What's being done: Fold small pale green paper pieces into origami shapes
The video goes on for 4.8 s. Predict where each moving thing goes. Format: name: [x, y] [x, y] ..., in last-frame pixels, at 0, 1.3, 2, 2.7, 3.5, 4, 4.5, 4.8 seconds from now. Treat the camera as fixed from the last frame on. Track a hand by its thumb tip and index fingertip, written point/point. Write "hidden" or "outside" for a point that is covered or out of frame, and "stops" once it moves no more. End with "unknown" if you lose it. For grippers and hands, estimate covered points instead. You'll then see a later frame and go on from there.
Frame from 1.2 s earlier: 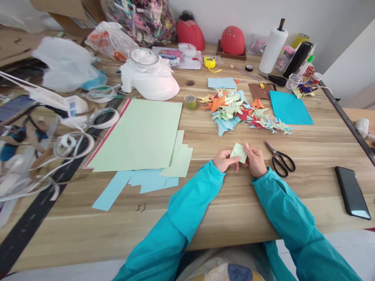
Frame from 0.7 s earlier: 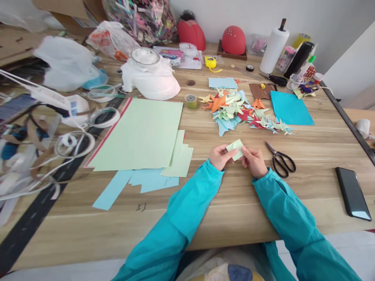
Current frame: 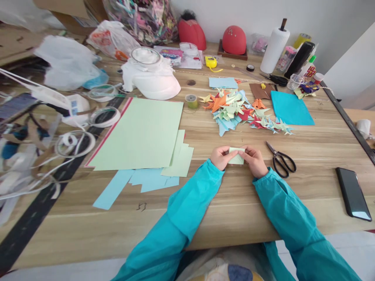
left hand: [239, 151]/[237, 153] [237, 151]/[236, 145] [237, 151]/[236, 147] [241, 149]/[237, 152] [242, 154]/[236, 153] [241, 150]/[238, 154] [242, 153]/[239, 157] [242, 155]/[238, 161]

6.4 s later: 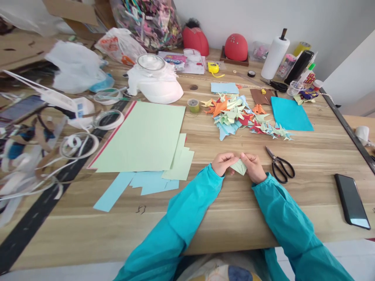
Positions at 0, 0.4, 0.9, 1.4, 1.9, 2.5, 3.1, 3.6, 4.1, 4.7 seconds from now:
small folded pale green paper: [239, 166] [239, 168] [236, 159] [234, 148] [236, 144] [237, 146] [231, 146] [235, 154] [236, 153] [235, 144]
left hand: [241, 158]/[237, 165] [245, 166]/[242, 171] [243, 155]/[241, 161] [242, 147]/[238, 149] [239, 148]/[234, 137] [238, 147]/[239, 144] [235, 143]/[232, 147] [238, 145]/[234, 153] [236, 144]/[235, 153] [232, 140]/[231, 140]
right hand: [241, 154]/[240, 167] [238, 158]/[236, 170] [240, 148]/[235, 160] [238, 140]/[237, 152] [241, 140]/[244, 152] [244, 141]/[239, 153] [236, 143]/[236, 146] [234, 145]/[238, 155] [236, 143]/[242, 153] [236, 142]/[235, 139]

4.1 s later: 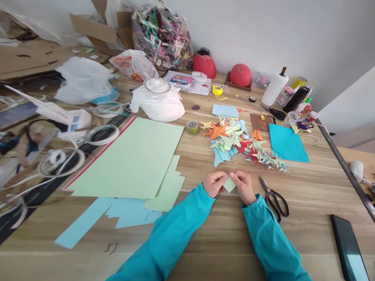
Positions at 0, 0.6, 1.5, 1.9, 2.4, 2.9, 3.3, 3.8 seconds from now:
small folded pale green paper: [229, 184] [229, 174] [228, 178] [230, 172] [231, 167] stops
left hand: [230, 175]/[228, 183] [226, 170]/[226, 168] [229, 172]/[227, 172] [229, 172]/[228, 162] [231, 174]/[231, 167] [230, 174]/[230, 172] stops
right hand: [230, 174]/[236, 185] [230, 173]/[230, 168] [230, 174]/[229, 171] [235, 170]/[236, 165] [233, 173]/[233, 166] stops

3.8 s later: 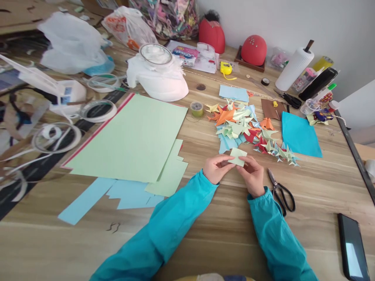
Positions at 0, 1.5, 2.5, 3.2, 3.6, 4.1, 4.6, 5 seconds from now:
left hand: [236, 165]/[236, 159] [237, 161]/[237, 165] [239, 162]/[237, 167] [241, 166]/[238, 172] [239, 173]/[243, 170] [240, 168]/[236, 172] [238, 169]/[237, 173] [243, 170]/[241, 174]
right hand: [237, 167]/[239, 158] [242, 162]/[245, 162] [243, 160]/[251, 159] [242, 162]/[248, 158] [244, 160]/[250, 157] [244, 161]/[251, 157] [246, 160]/[252, 157] [241, 163]/[246, 159]

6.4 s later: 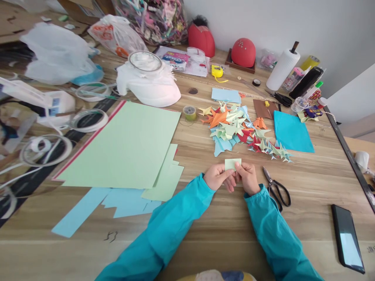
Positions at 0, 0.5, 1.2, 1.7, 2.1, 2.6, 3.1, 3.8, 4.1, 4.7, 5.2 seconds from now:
small folded pale green paper: [233, 164] [236, 163] [233, 166] [232, 166] [235, 164] [235, 163] [234, 164] [236, 163] [236, 162] [237, 161] [232, 155]
left hand: [237, 170]/[235, 175] [237, 170]/[234, 177] [238, 173]/[236, 178] [238, 172]/[230, 179] [238, 171]/[226, 180] [233, 164]/[227, 176] [237, 172]/[235, 177] [234, 170]/[236, 173] [235, 168]/[231, 174] [234, 165]/[227, 172] [231, 160]/[228, 155]
right hand: [235, 163]/[236, 177] [233, 166]/[235, 178] [234, 165]/[238, 181] [232, 168]/[232, 178] [235, 165]/[238, 179] [238, 162]/[240, 178] [233, 165]/[235, 180] [241, 160]/[241, 178] [241, 159]/[241, 177] [240, 160]/[239, 174] [235, 161]/[232, 170]

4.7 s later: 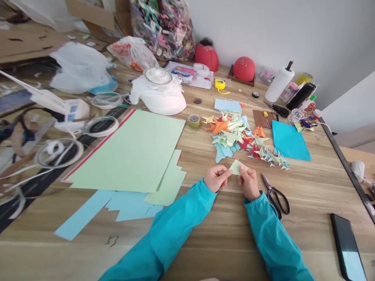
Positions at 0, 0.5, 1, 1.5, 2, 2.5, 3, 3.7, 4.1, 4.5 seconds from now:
small folded pale green paper: [237, 168] [233, 162] [235, 174] [238, 187] [237, 190] [239, 188] [238, 189] [236, 190] stops
left hand: [235, 171]/[228, 179] [232, 166]/[229, 162] [236, 179]/[228, 179] [237, 178]/[228, 186] [236, 176]/[229, 188] [239, 185]/[236, 178] [237, 184]/[237, 178] [238, 182]/[235, 186] [236, 180]/[235, 184] [241, 186]/[237, 183]
right hand: [241, 167]/[239, 181] [236, 168]/[233, 177] [235, 179]/[235, 174] [234, 189]/[236, 187] [234, 191]/[235, 190] [239, 190]/[241, 185] [239, 191]/[238, 182] [238, 190]/[235, 182] [239, 190]/[239, 185] [236, 191]/[238, 190]

